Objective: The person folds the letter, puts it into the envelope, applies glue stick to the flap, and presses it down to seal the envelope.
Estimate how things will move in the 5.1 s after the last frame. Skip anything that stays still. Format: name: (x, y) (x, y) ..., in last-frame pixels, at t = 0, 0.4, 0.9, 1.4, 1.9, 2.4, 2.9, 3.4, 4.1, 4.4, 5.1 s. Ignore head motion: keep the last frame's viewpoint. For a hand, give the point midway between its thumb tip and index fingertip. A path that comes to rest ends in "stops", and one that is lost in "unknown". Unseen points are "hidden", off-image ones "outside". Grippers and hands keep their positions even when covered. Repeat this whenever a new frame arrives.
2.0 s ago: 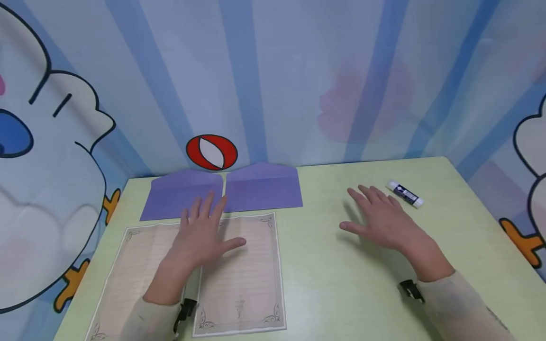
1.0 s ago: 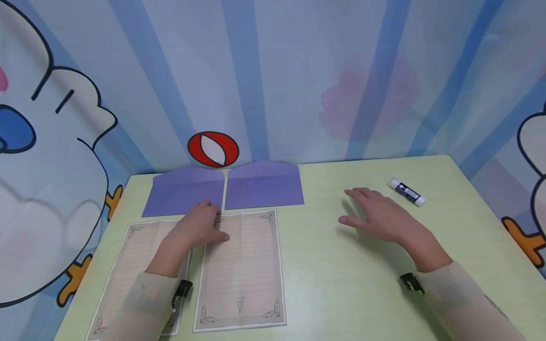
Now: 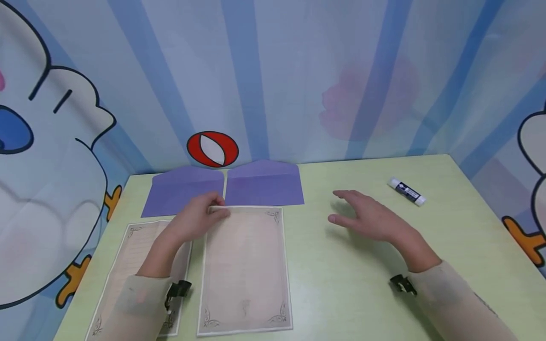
beige letter paper with ornate border: (246, 268) (272, 246) (292, 234) (300, 208) (300, 194) (296, 186) (300, 198) (311, 219) (302, 223) (293, 200) (298, 194)
left hand: (231, 209) (242, 194) (261, 183) (265, 183) (265, 178) (266, 183) (263, 191) (279, 208) (281, 209) (270, 196) (270, 193)
right hand: (327, 203) (318, 206) (314, 207) (323, 190) (325, 174) (319, 179) (328, 184) (323, 181) (320, 179) (317, 184) (317, 187)

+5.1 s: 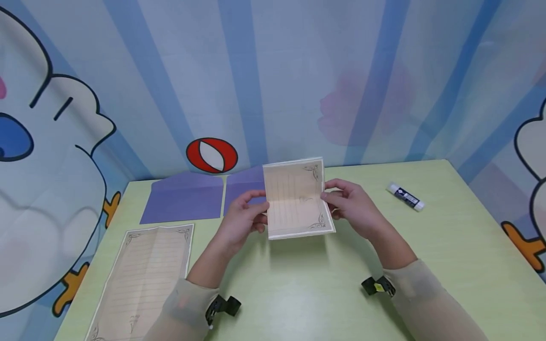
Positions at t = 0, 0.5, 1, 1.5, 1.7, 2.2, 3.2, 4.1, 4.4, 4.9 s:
beige letter paper with ornate border: (297, 199) (299, 215) (298, 213) (301, 232) (302, 241) (292, 213) (292, 214) (304, 191) (310, 184) (326, 183)
left hand: (269, 198) (268, 200) (271, 200) (286, 220) (289, 226) (280, 212) (269, 202) (291, 220) (286, 214) (262, 200)
right hand: (316, 192) (317, 192) (312, 193) (308, 196) (304, 200) (307, 192) (302, 209) (314, 190) (319, 186) (334, 184)

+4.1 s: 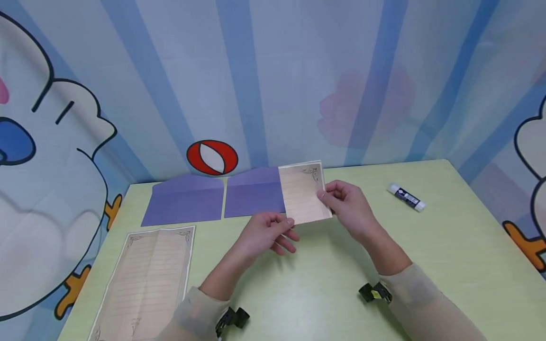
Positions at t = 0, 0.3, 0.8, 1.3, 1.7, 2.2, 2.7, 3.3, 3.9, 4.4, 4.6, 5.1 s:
beige letter paper with ornate border: (305, 192) (310, 185) (326, 184) (336, 191) (334, 195) (335, 197) (333, 197) (325, 194) (315, 190) (310, 197) (309, 199) (308, 205)
purple envelope: (258, 192) (258, 192) (258, 192) (268, 203) (272, 224) (273, 225) (274, 215) (273, 202) (278, 212) (283, 212) (283, 213) (284, 218)
left hand: (292, 222) (286, 215) (262, 201) (269, 214) (265, 218) (252, 213) (252, 198) (249, 182) (254, 186) (258, 186) stops
right hand: (314, 191) (319, 187) (334, 185) (344, 191) (342, 195) (343, 198) (341, 198) (334, 196) (325, 194) (321, 199) (316, 199) (310, 204)

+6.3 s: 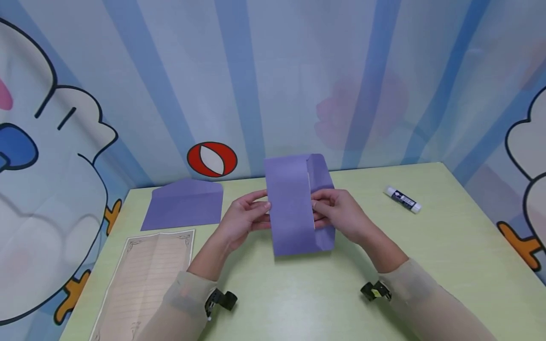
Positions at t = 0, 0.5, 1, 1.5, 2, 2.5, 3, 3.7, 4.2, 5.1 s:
purple envelope: (298, 205) (297, 206) (294, 207) (280, 192) (283, 193) (289, 206) (298, 221) (302, 237) stops
left hand: (271, 197) (271, 198) (270, 201) (263, 198) (270, 205) (250, 200) (256, 221) (261, 238) (256, 237) (256, 207)
right hand: (306, 201) (305, 203) (308, 199) (326, 188) (313, 207) (323, 209) (332, 215) (336, 229) (339, 228) (384, 190)

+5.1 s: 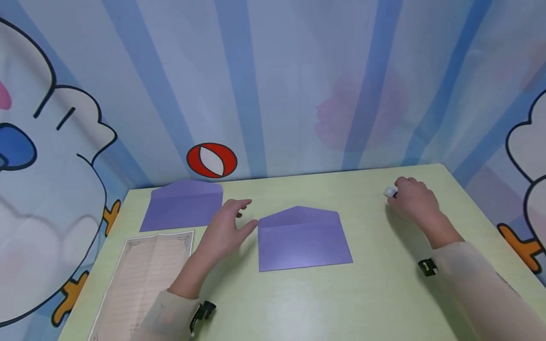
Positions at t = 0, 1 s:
dark blue and white glue stick: (396, 194) (383, 189)
right hand: (385, 191) (368, 191)

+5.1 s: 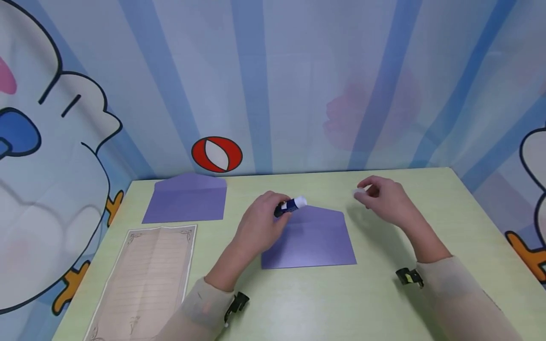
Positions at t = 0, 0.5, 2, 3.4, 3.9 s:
translucent glue stick cap: (360, 193) (376, 201) stops
left hand: (288, 205) (289, 205) (283, 195) stops
right hand: (348, 191) (367, 196) (295, 204) (300, 203) (296, 199)

